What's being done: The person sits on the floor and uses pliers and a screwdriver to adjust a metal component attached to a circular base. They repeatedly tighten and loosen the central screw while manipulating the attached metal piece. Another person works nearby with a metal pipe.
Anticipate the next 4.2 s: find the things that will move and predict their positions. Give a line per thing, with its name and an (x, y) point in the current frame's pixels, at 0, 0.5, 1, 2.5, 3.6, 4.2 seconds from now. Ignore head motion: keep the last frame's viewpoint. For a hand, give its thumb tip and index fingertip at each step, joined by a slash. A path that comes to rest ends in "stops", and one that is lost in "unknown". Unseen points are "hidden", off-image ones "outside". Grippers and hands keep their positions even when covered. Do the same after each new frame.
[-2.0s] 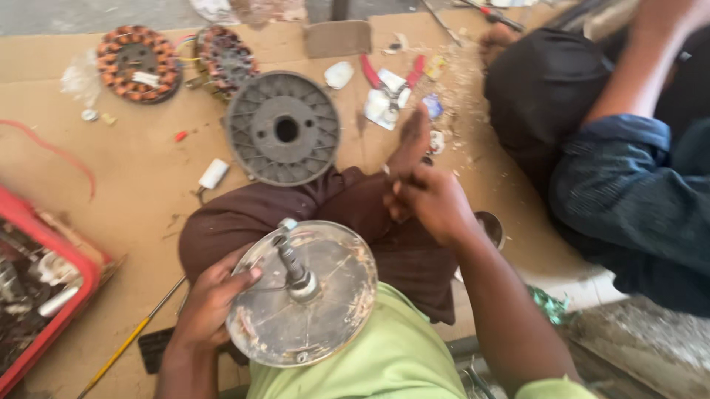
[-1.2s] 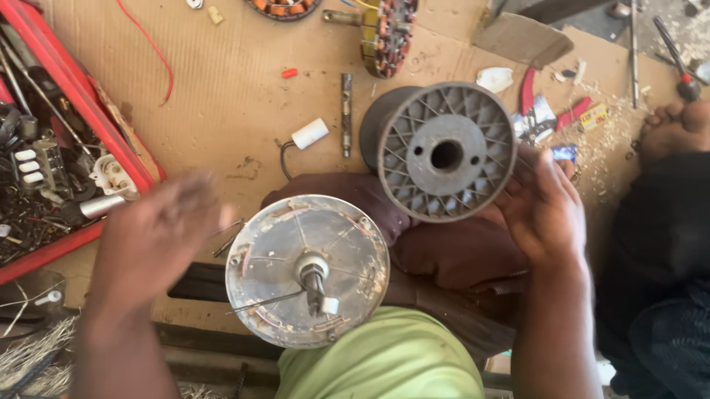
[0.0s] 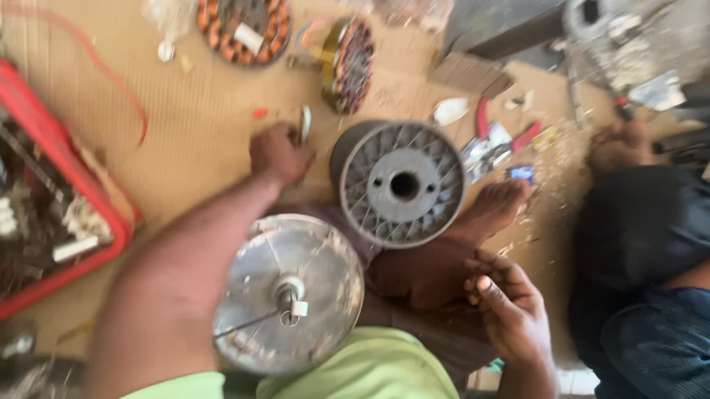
round metal fan cover with central threaded screw: (287, 294) (287, 294) (282, 290) (459, 277) (396, 243) (380, 235)
short steel shaft: (304, 126) (421, 251) (473, 272) hidden (598, 247) (640, 227)
left hand: (312, 145)/(298, 140) (401, 283)/(414, 269) (260, 255)/(258, 231) (423, 235)/(479, 173) (343, 197)/(359, 137) (325, 190)/(334, 144)
right hand: (482, 282)/(477, 252) (428, 208)/(395, 196) (470, 249)/(458, 233) (618, 341)/(593, 309) (610, 259)/(574, 237) (636, 226)/(616, 212)

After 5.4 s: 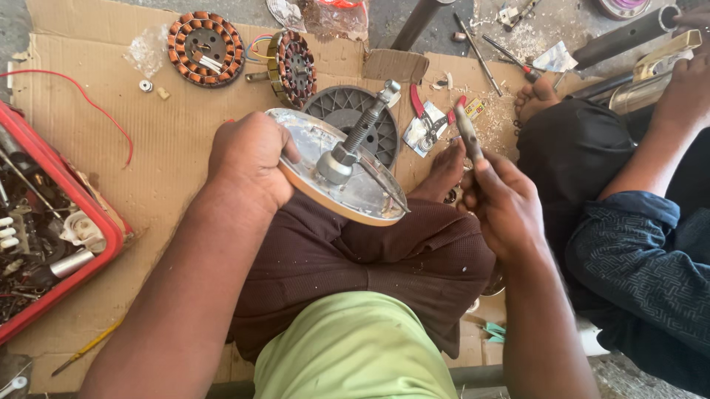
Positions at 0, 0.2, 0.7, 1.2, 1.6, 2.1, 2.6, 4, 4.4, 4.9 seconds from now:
round metal fan cover with central threaded screw: (336, 167) (339, 164) (334, 169) (322, 183) (313, 192) (350, 226) (413, 239) (403, 254) (408, 279) (407, 282)
short steel shaft: (472, 150) (481, 166) (465, 186) (416, 162) (405, 176) stops
left hand: (289, 142)/(286, 124) (295, 138)/(292, 122) (293, 145)/(295, 115) (277, 175)/(280, 125) (266, 188)/(265, 145) (304, 208)/(317, 173) (416, 270)/(385, 196) (387, 274)/(368, 188) (388, 302)/(362, 249) (396, 307)/(364, 217)
right hand: (481, 161)/(465, 152) (493, 179)/(477, 170) (484, 197)/(471, 191) (418, 169)/(417, 157) (408, 170)/(419, 160) (421, 218)/(397, 201) (439, 273)/(449, 240) (434, 270)/(451, 239) (442, 285)/(458, 245) (442, 288)/(457, 249)

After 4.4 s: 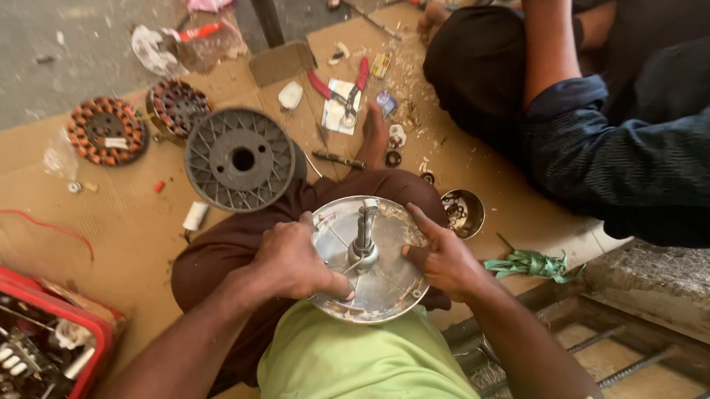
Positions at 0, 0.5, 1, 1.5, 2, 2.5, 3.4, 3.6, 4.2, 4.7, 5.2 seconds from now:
round metal fan cover with central threaded screw: (365, 259) (363, 264) (383, 279) (381, 281) (380, 280) (369, 266) (369, 268) stops
left hand: (342, 293)/(312, 250) (353, 294)/(298, 220) (372, 307)/(318, 246) (372, 300)/(322, 243) (366, 304)/(314, 239) (360, 291)/(300, 227) (358, 296)/(306, 237) (359, 296)/(305, 233) (353, 298)/(306, 235) (350, 299)/(301, 230) (348, 299)/(299, 238)
right hand: (403, 251)/(409, 205) (401, 255)/(407, 209) (418, 261)/(433, 227) (367, 269)/(366, 237) (434, 209)/(428, 182) (398, 197)/(384, 172) (479, 263)/(458, 234) (439, 225)/(427, 208) (395, 177)/(372, 179) (379, 165)/(361, 177) (393, 168)/(386, 168)

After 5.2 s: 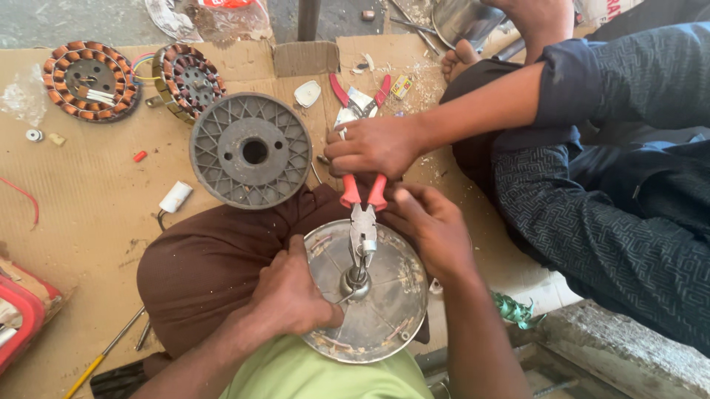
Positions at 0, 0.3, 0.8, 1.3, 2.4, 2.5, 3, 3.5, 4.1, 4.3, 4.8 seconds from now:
round metal fan cover with central threaded screw: (357, 290) (356, 294) (357, 295) (353, 292) (347, 288) (346, 287) (346, 277) (349, 285) (348, 290) (352, 284) (360, 285)
left hand: (335, 317)/(291, 243) (334, 318)/(294, 248) (339, 321)/(289, 252) (338, 241)/(336, 237) (329, 312)/(295, 224) (331, 311)/(292, 225) (336, 302)/(270, 262) (338, 307)/(328, 212) (357, 305)/(271, 253) (338, 314)/(280, 285) (310, 259)/(304, 239)
right hand: (406, 193)/(395, 191) (428, 226)/(425, 213) (390, 296)/(415, 254) (398, 307)/(417, 256) (393, 302)/(410, 248) (395, 296)/(408, 243) (392, 262)/(365, 215) (391, 267)/(376, 230) (386, 274)/(374, 229) (380, 256)/(351, 225) (411, 255)/(388, 227)

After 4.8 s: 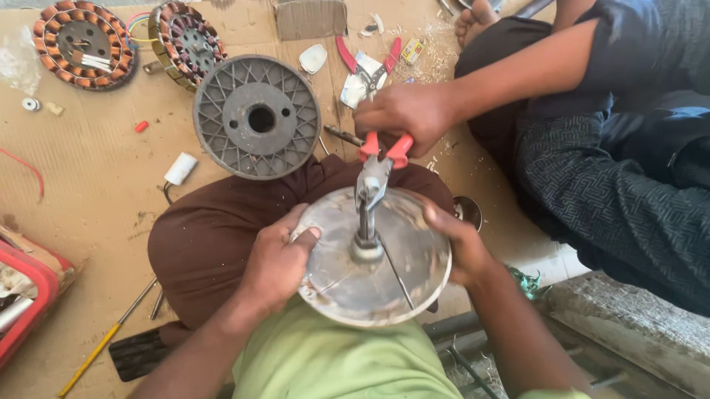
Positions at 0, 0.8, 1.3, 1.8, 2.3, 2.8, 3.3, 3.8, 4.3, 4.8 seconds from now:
round metal fan cover with central threaded screw: (369, 255) (360, 246) (363, 258) (365, 257) (359, 280) (343, 265) (346, 255) (350, 290) (324, 252) (359, 285)
left hand: (319, 229)/(312, 209) (327, 275)/(286, 198) (348, 295)/(306, 197) (343, 286)/(287, 243) (321, 311)/(273, 217) (318, 290)/(313, 217) (322, 291)/(262, 235) (305, 321)/(243, 258) (308, 277)/(256, 216) (315, 249)/(290, 217)
right hand: (421, 224)/(397, 197) (411, 259)/(418, 201) (414, 272)/(414, 212) (401, 262)/(404, 204) (388, 261)/(354, 214) (354, 197)/(320, 179) (390, 254)/(371, 201) (379, 188)/(342, 158) (398, 160)/(338, 176) (407, 288)/(400, 226)

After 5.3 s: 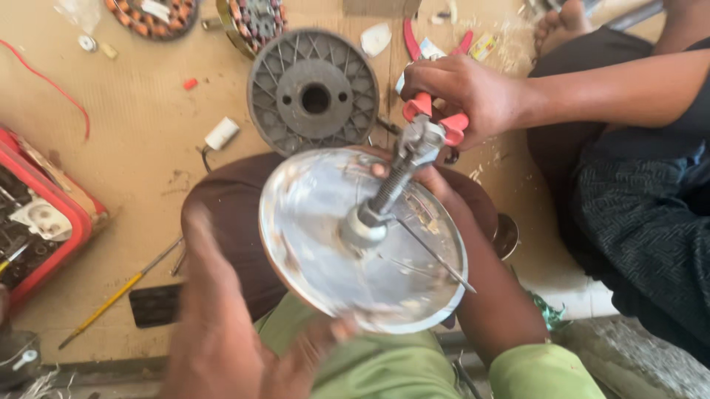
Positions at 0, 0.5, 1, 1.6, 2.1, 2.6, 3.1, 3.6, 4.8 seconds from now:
round metal fan cover with central threaded screw: (362, 237) (352, 233) (353, 227) (369, 270) (364, 288) (370, 274) (378, 289) (378, 293) (401, 276)
left hand: (353, 318)/(208, 221) (412, 355)/(407, 254) (342, 270)/(326, 219) (382, 308)/(300, 188) (332, 306)/(279, 244) (347, 316)/(307, 195) (338, 294)/(305, 239) (357, 299)/(351, 208) (367, 279)/(359, 207)
right hand: (378, 169)/(360, 150) (373, 173)/(356, 164) (389, 199)/(358, 164) (406, 234)/(377, 202) (397, 243)/(367, 217) (416, 215)/(378, 195) (437, 270)/(389, 217) (445, 281)/(400, 213) (444, 282)/(461, 252)

